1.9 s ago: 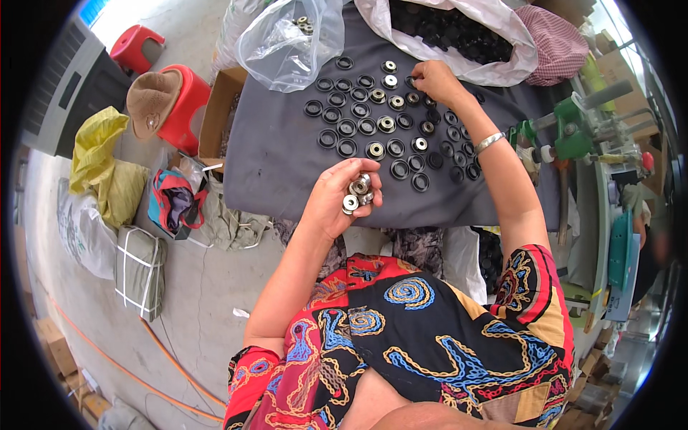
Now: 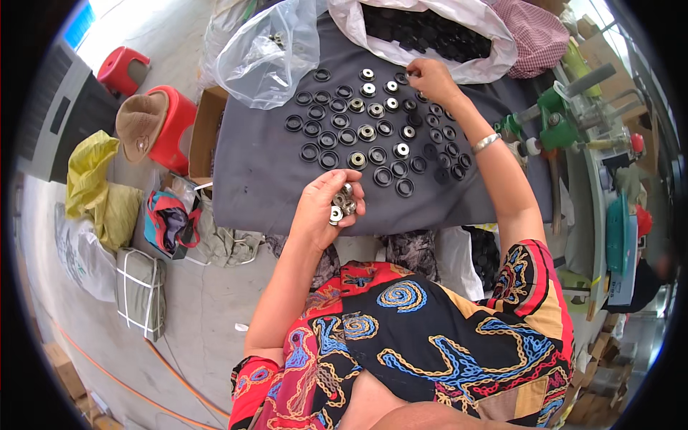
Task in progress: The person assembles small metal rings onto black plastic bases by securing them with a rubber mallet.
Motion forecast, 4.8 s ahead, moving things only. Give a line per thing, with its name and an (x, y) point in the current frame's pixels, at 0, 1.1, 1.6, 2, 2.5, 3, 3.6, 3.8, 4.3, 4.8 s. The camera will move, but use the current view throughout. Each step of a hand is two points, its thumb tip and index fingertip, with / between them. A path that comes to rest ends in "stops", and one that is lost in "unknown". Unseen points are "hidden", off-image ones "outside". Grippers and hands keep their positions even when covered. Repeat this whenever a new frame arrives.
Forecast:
small metal ring: hidden hidden (367, 134) (429, 80) (424, 78) (426, 78) (427, 82) stops
small metal ring: hidden hidden hidden hidden hidden hidden hidden hidden (378, 187) (443, 87)
left hand: (341, 171)/(356, 175) (326, 154)/(355, 163) (327, 160)/(352, 167) (331, 169)/(356, 174) (336, 171)/(356, 175) (337, 170)/(356, 173) (326, 158)/(355, 169) (325, 154)/(354, 165) (321, 159)/(347, 167) (329, 165)/(352, 173)
right hand: (410, 79)/(407, 70) (359, 188)/(348, 179) (378, 143)/(373, 132) (430, 87)/(429, 81) (423, 82)/(424, 78) (427, 83)/(428, 80) (419, 82)/(421, 78) (363, 169)/(359, 161) (358, 182)/(350, 166) (442, 93)/(441, 85)

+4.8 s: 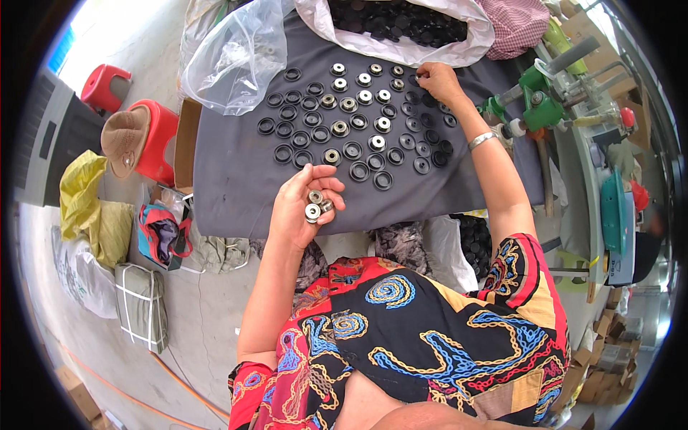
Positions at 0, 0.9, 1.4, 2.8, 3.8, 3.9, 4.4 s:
small metal ring: hidden hidden (342, 150) hidden (410, 95) stops
small metal ring: hidden hidden hidden hidden hidden (351, 161) (410, 107)
left hand: (304, 165)/(330, 170) (295, 154)/(329, 160) (295, 157)/(329, 167) (300, 154)/(330, 164) (294, 157)/(322, 164) (293, 154)/(322, 163) (305, 164)/(331, 172)
right hand: (421, 81)/(419, 74) (326, 194)/(322, 182) (349, 154)/(348, 141) (334, 191)/(322, 174) (321, 201)/(309, 185) (355, 164)/(349, 148) (411, 111)/(409, 101)

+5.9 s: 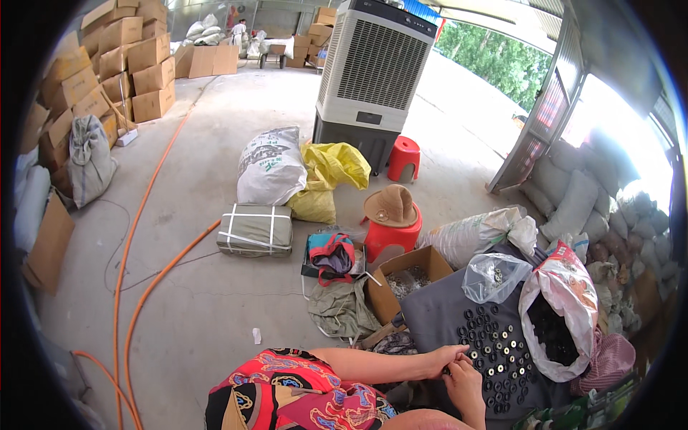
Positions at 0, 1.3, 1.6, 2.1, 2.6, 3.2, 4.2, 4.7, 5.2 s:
small metal ring: hidden hidden hidden (519, 389) (509, 380) hidden hidden hidden (512, 379)
left hand: (469, 345)/(470, 363) (479, 371)/(467, 383) (475, 373)/(467, 385) (467, 362)/(465, 374) (466, 363)/(466, 372) (463, 353)/(461, 367) (466, 356)/(466, 373) (468, 368)/(465, 379) (462, 339)/(453, 348)
right hand: (445, 378)/(448, 366) (469, 381)/(474, 376) (471, 382)/(476, 377) (516, 391)/(520, 387) (505, 384)/(508, 380) (499, 376)/(501, 376) (443, 389)/(446, 387) (442, 394)/(448, 389) (498, 391)/(503, 386)

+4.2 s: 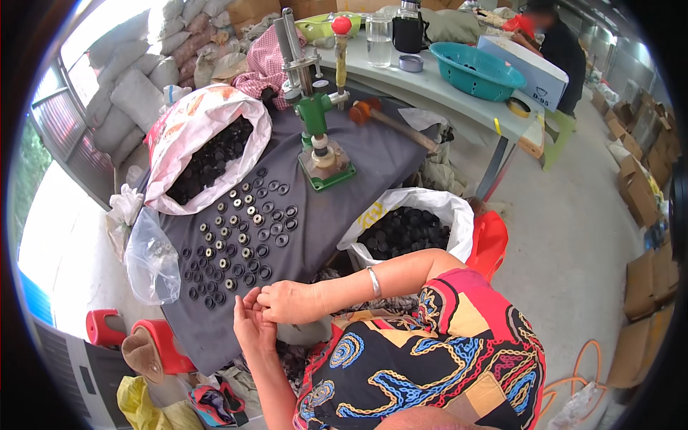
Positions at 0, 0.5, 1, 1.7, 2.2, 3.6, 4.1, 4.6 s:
left hand: (235, 297)/(254, 289) (245, 297)/(260, 292) (218, 309)/(231, 313) (226, 309)/(231, 313) (228, 301)/(235, 311) (229, 294)/(234, 303) (227, 302)/(231, 307) (150, 269)/(150, 264)
right hand: (277, 317)/(274, 313) (282, 321)/(273, 315) (273, 230)/(267, 224) (263, 229)/(258, 223) (324, 191)/(325, 189) (88, 140)/(75, 128) (212, 269)/(186, 251) (332, 202)/(329, 188)

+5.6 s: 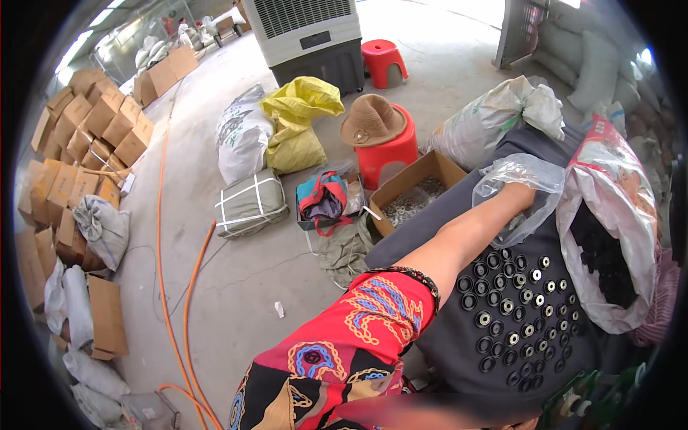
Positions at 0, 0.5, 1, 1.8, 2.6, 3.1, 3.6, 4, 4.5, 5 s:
second handful of metal rings: hidden hidden hidden (427, 293) (434, 349) (431, 352) (426, 364) (429, 365) (422, 382) (418, 374)
left hand: (532, 188)/(536, 178) (535, 185)/(534, 180) (534, 161)/(536, 165) (437, 270)/(438, 280) (447, 341)/(447, 348) (447, 344)/(447, 353) (448, 344)/(444, 354) (447, 353)/(443, 363) (445, 369)/(442, 374) (439, 365)/(443, 368)
right hand: (528, 410)/(538, 407) (528, 411)/(534, 408) (526, 412)/(531, 408) (496, 394)/(509, 386) (406, 383)/(402, 376) (404, 382)/(399, 380) (422, 382)/(417, 384) (451, 367)/(450, 366) (441, 385)/(447, 377) (461, 387)/(471, 379)

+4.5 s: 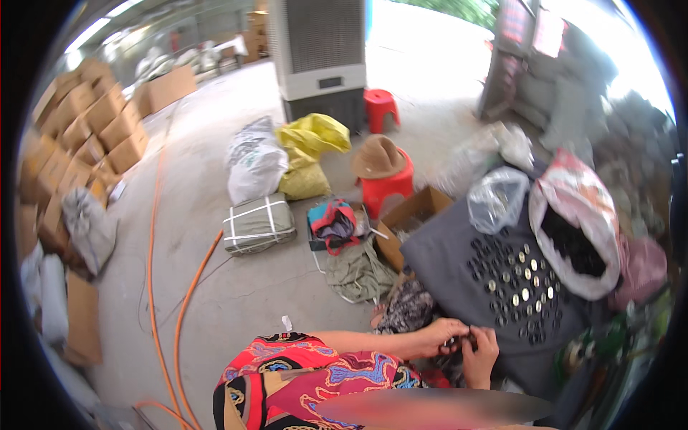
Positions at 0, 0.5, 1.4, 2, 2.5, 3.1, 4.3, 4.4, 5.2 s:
small metal ring: hidden (485, 332) (541, 305) stops
small metal ring: hidden hidden hidden hidden (488, 331) (530, 317) stops
left hand: (466, 327)/(465, 332) (461, 325)/(464, 329) (460, 320)/(461, 324) (473, 316)/(476, 316) (474, 330)/(477, 328) (463, 319)/(468, 328) stops
right hand: (469, 338)/(472, 328) (484, 337)/(490, 328) (543, 307)/(543, 302) (479, 330)/(485, 318) (492, 336)/(495, 328) (530, 320)/(532, 314) (505, 330)/(509, 323) (514, 329)/(518, 321) (516, 328)/(517, 328)

